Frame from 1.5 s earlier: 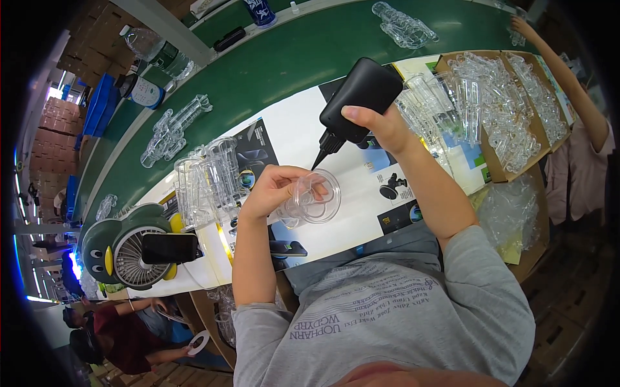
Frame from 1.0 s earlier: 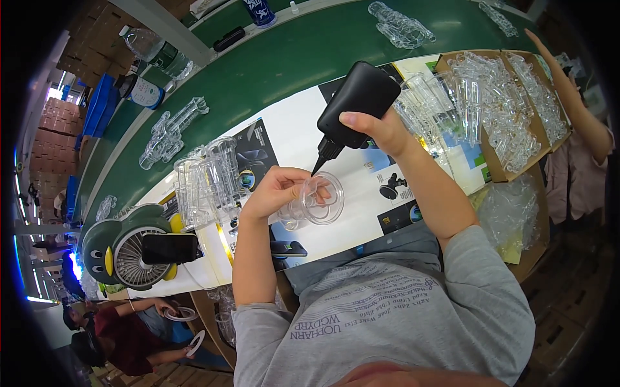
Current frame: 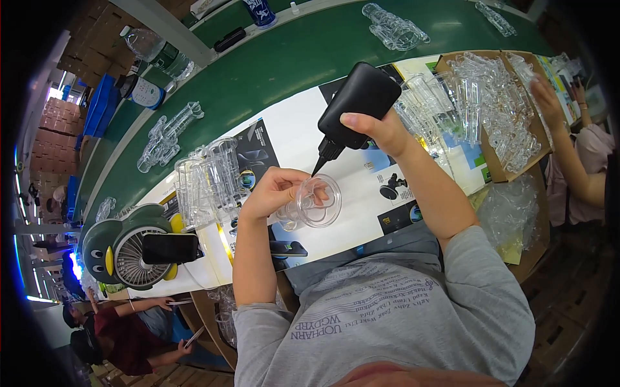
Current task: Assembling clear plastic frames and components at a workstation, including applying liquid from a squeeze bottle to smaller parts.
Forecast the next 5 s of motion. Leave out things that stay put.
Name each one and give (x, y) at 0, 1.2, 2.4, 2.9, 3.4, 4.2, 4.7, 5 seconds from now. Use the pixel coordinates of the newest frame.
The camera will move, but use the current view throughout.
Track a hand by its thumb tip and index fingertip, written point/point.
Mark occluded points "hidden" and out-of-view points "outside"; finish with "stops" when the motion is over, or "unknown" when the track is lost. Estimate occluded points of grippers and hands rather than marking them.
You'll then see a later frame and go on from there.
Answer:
black squeeze bottle: (358, 106) (361, 103) (323, 103) (316, 122) stops
clear plastic figurine legs with round rim: (310, 204) (306, 204) (260, 160) (268, 153) (280, 146) (376, 22) (341, 25) (322, 93)
clear plastic figurine torso with head and arms: (396, 30) (396, 30) (396, 30) (396, 30) (396, 30) (352, 33) (305, 41) (260, 115)
left hand: (308, 192)/(321, 185) (303, 192)/(316, 188) (240, 148)/(252, 129) (243, 148)/(254, 129) (260, 159)/(250, 127) (249, 146)/(258, 125) (251, 146)/(263, 127) (271, 141)/(270, 121)
right hand: (343, 122)/(339, 103) (346, 117)/(342, 97) (323, 115)/(314, 87) (334, 116)/(313, 101) (295, 170)/(293, 140) (359, 15)/(360, 25) (335, 24)/(331, 29) (321, 115)/(309, 104)

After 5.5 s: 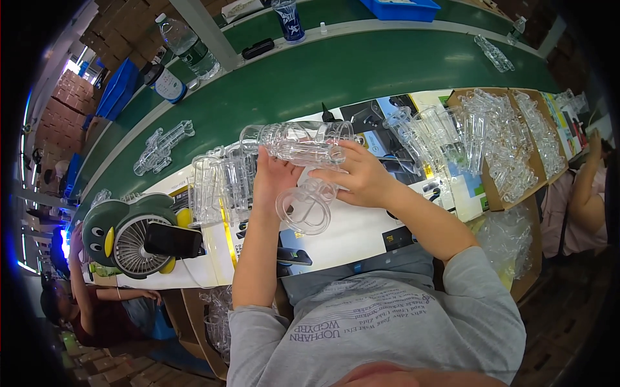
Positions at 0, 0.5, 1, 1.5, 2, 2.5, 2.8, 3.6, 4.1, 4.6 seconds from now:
clear plastic figurine legs with round rim: (311, 197) (349, 206) (335, 187) (330, 191) (329, 191) (327, 189) (328, 188) (336, 169) stops
clear plastic figurine torso with head and arms: (297, 144) (249, 155) (245, 157) (250, 158) (251, 158) (251, 157) (252, 156) (260, 153) (267, 152) (266, 152)
left hand: (264, 146)/(286, 135) (209, 157)/(231, 128) (207, 162)/(225, 129) (208, 166)/(231, 127) (210, 166)/(233, 127) (212, 165)/(235, 127) (212, 164)/(235, 126) (238, 159)/(241, 128) (239, 157)/(248, 128) (231, 157)/(245, 129)
right hand: (333, 187)/(316, 177) (336, 190)/(325, 177) (363, 211)/(348, 207) (354, 215)/(346, 212) (354, 216)/(345, 212) (353, 215)/(345, 211) (352, 212)/(344, 206) (348, 175)/(330, 157) stops

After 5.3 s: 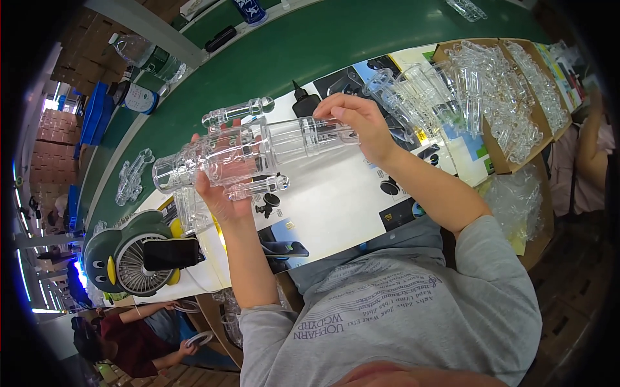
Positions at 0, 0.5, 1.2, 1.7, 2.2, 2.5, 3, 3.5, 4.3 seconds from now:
clear plastic figurine legs with round rim: (311, 136) (317, 138) (316, 138) (314, 138) (305, 134) (304, 143) (305, 150) (305, 121) (332, 32)
clear plastic figurine torso with head and arms: (221, 159) (232, 155) (229, 157) (224, 157) (219, 156) (215, 160) (214, 163) (218, 140) (282, 49)
left hand: (201, 174)/(198, 133) (208, 169)/(217, 139) (199, 175)/(213, 134) unknown
right hand: (337, 109)/(322, 117) (355, 105)/(329, 117) (347, 106)/(326, 120) (347, 106)/(322, 117) (325, 121)/(312, 110) (318, 157)/(301, 119) (318, 167)/(296, 126) (323, 134)/(311, 90) (345, 42)/(334, 22)

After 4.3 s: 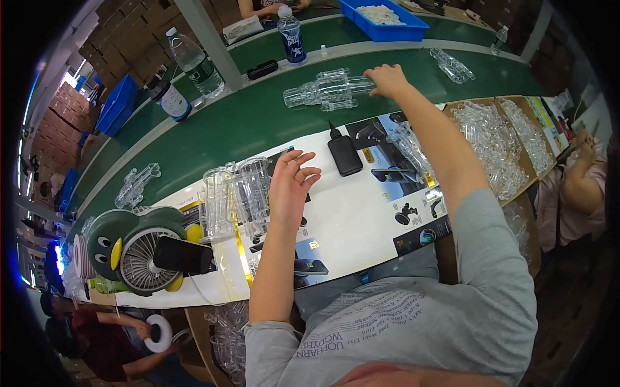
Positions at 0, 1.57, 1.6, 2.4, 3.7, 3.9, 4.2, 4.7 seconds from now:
black squeeze bottle: (345, 155) (345, 156) (346, 156) (400, 128) hidden hidden (393, 158) (397, 156)
clear plastic figurine legs with round rim: (363, 85) (341, 99) stops
clear plastic figurine torso with head and arms: (323, 92) (298, 107) stops
clear plastic figurine legs with round rim: hidden (301, 163) (301, 163) (306, 162) (312, 169) stops
left hand: (292, 162)/(301, 152) (309, 162)/(306, 156) (310, 163)/(306, 156) (319, 171)/(303, 154) unknown
right hand: (373, 95)/(366, 76) (349, 150)/(331, 155) (349, 150)/(330, 156) (400, 124)/(392, 111) unknown

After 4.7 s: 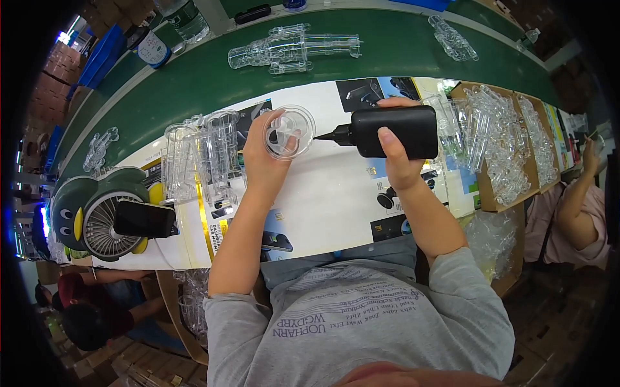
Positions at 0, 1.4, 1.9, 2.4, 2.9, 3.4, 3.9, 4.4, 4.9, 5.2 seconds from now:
black squeeze bottle: (389, 133) (399, 120) (402, 117) (403, 116) (406, 115) (410, 111) stops
clear plastic figurine legs with round rim: (287, 132) (288, 135) (292, 137) (297, 138) (300, 138) (305, 133) (302, 129) (301, 131) (302, 134) (302, 138)
right hand: (379, 135)/(383, 104) (393, 119)/(393, 92) (396, 115)/(397, 90) (398, 115)/(400, 90) (401, 113)/(403, 88) (404, 106)/(406, 87) stops

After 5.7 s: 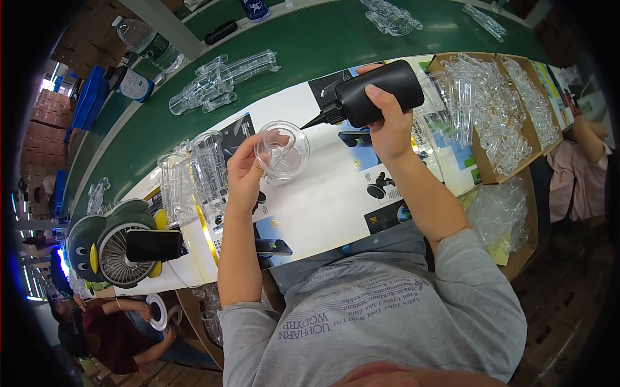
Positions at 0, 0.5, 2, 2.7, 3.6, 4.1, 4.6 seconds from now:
black squeeze bottle: (376, 95) (375, 96) (373, 98) hidden (371, 105) (369, 109) (367, 112)
clear plastic figurine legs with round rim: (281, 152) (282, 164) (287, 180) (289, 182) (293, 194) (298, 204) (301, 204)
left hand: (270, 153)/(273, 133) (271, 161)/(282, 143) (278, 174)/(293, 157) (277, 174)/(294, 160) (285, 188)/(300, 173) (290, 195)/(305, 181) (292, 196)/(309, 184)

